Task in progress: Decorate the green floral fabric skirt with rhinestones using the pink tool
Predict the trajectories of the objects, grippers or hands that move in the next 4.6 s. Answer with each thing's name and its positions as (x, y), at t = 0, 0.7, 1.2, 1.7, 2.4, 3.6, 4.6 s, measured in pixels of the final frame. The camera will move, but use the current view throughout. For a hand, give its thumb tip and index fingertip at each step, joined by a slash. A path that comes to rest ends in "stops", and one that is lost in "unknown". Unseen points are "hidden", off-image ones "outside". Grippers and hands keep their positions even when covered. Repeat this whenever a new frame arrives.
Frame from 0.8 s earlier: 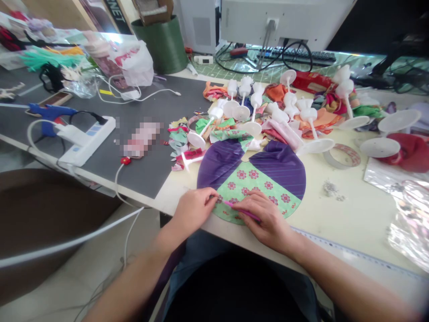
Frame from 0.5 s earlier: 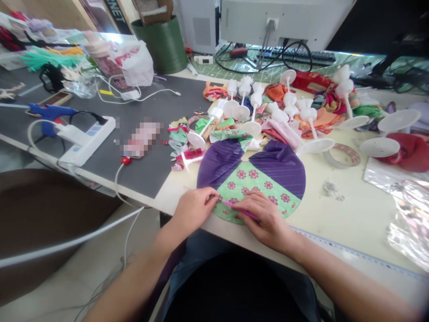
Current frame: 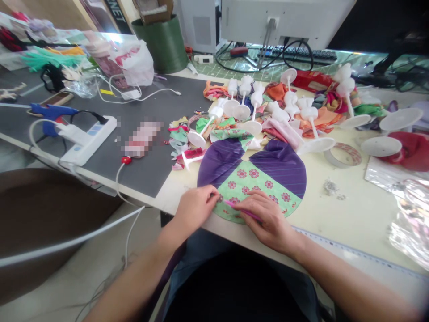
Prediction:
pink pen-shaped rhinestone tool: (243, 210) (259, 206) (272, 203) (274, 207) (277, 205) (274, 212) (273, 212)
left hand: (218, 196)/(218, 198) (219, 190)/(226, 179) (225, 198)/(228, 181) (230, 193)/(232, 173) (237, 184)/(239, 180) (242, 189)/(242, 183) (244, 191)/(240, 177)
right hand: (243, 213)/(232, 208) (256, 207)/(248, 201) (264, 206)/(261, 200) (267, 209)/(264, 204) (270, 206)/(266, 202) (268, 212)/(262, 207) (267, 211)/(261, 206)

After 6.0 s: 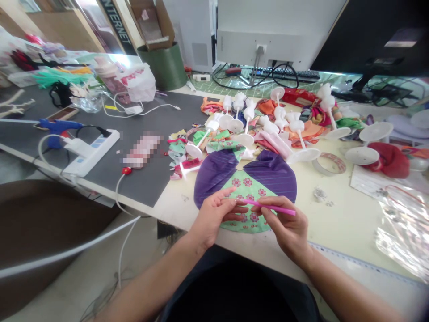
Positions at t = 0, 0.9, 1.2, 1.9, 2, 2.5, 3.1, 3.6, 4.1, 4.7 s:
pink pen-shaped rhinestone tool: (269, 207) (271, 210) (257, 212) (250, 216) (249, 216) (249, 217) (249, 215) (255, 211) (267, 210) (266, 214)
left hand: (237, 200)/(236, 188) (225, 190)/(225, 183) (210, 196)/(216, 189) (216, 214)/(230, 215) (216, 215)/(231, 217) (218, 216)/(234, 217) (224, 217)/(232, 219) (220, 208)/(231, 205) (226, 202)/(227, 196) (229, 204)/(229, 202)
right hand: (263, 209)/(260, 205) (264, 211)/(261, 207) (252, 214)/(249, 213) (247, 219)/(242, 217) (247, 219)/(242, 217) (247, 219)/(242, 217) (248, 216)/(243, 216) (251, 212)/(248, 211) (259, 211)/(255, 208) (259, 215)/(255, 211)

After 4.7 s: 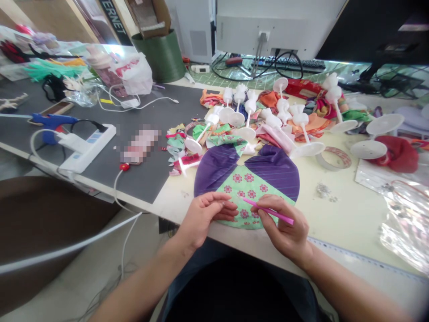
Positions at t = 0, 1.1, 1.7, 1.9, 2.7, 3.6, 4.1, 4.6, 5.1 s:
pink pen-shaped rhinestone tool: (268, 210) (257, 220) (257, 221) (258, 221) (261, 223) (264, 225) (265, 225) (261, 224) (260, 224)
left hand: (229, 201)/(230, 198) (228, 199)/(231, 190) (230, 200)/(232, 190) (230, 200)/(232, 190) (230, 201)/(231, 200) stops
right hand: (261, 212)/(257, 208) (254, 222)/(245, 217) (255, 222)/(245, 217) (256, 222)/(246, 217) (258, 223)/(249, 220) (260, 225)/(253, 222) (260, 225)/(252, 221) (257, 224)/(249, 220) (256, 225)/(247, 221)

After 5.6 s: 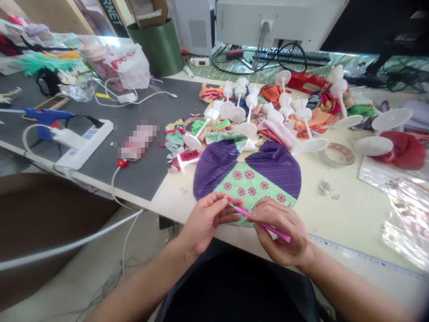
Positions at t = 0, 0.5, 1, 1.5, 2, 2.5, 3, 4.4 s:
pink pen-shaped rhinestone tool: (261, 223) (260, 223) (261, 226) (243, 229) (242, 228) (240, 227) (241, 226) (243, 220)
left hand: (231, 198)/(231, 200) (230, 199)/(231, 201) (214, 187)/(215, 188) (210, 209)/(215, 210) (211, 214)/(216, 214) (211, 214)/(217, 214) (214, 214)/(222, 213) (215, 222)/(224, 217)
right hand: (257, 224)/(248, 220) (257, 223)/(248, 220) (255, 225)/(247, 222) (243, 228)/(233, 228) (241, 227)/(231, 227) (241, 227)/(231, 226) (240, 226)/(231, 226) (241, 222)/(236, 220)

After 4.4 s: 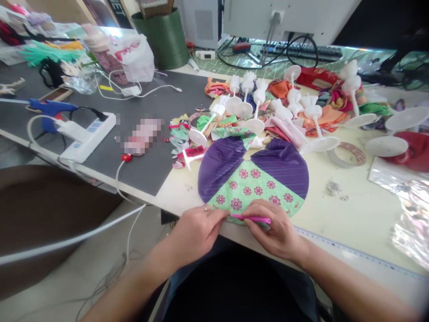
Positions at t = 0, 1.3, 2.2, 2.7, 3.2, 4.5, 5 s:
pink pen-shaped rhinestone tool: (250, 218) (263, 219) (269, 214) (278, 213) (286, 212) (271, 203) (275, 201)
left hand: (221, 219)/(230, 215) (218, 228)/(225, 230) (224, 196)/(228, 197) (243, 194)/(245, 198) (248, 189)/(247, 192) (263, 205)/(259, 212) (259, 204)/(257, 209)
right hand: (248, 220)/(243, 218) (257, 219)/(252, 218) (262, 214)/(256, 211) (272, 215)/(266, 210) (277, 213)/(274, 207) (263, 209)/(261, 208) (266, 206)/(266, 206)

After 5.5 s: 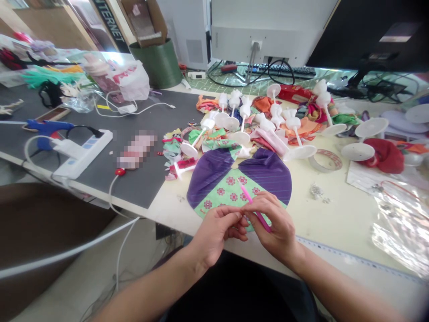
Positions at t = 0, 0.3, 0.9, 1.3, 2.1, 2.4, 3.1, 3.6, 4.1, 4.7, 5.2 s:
pink pen-shaped rhinestone tool: (255, 209) (255, 208) (263, 213) (265, 225) (264, 224) (264, 224) (267, 220) (268, 215) (269, 216) (263, 219) (247, 224)
left hand: (246, 214)/(248, 217) (246, 212)/(247, 216) (238, 205)/(239, 205) (235, 203)/(234, 203) (235, 204)/(235, 205) (235, 204)/(234, 204) (235, 205)/(234, 205) (235, 206)/(236, 206) (235, 205)/(235, 206) (213, 196)/(216, 195) (211, 229)/(223, 222)
right hand: (251, 211)/(245, 212) (251, 211)/(245, 211) (259, 218)/(249, 209) (263, 226)/(254, 222) (260, 224)/(253, 223) (260, 223)/(253, 222) (262, 220)/(257, 219) (264, 214)/(259, 214) (265, 216)/(259, 216) (260, 218)/(255, 220) (243, 222)/(240, 226)

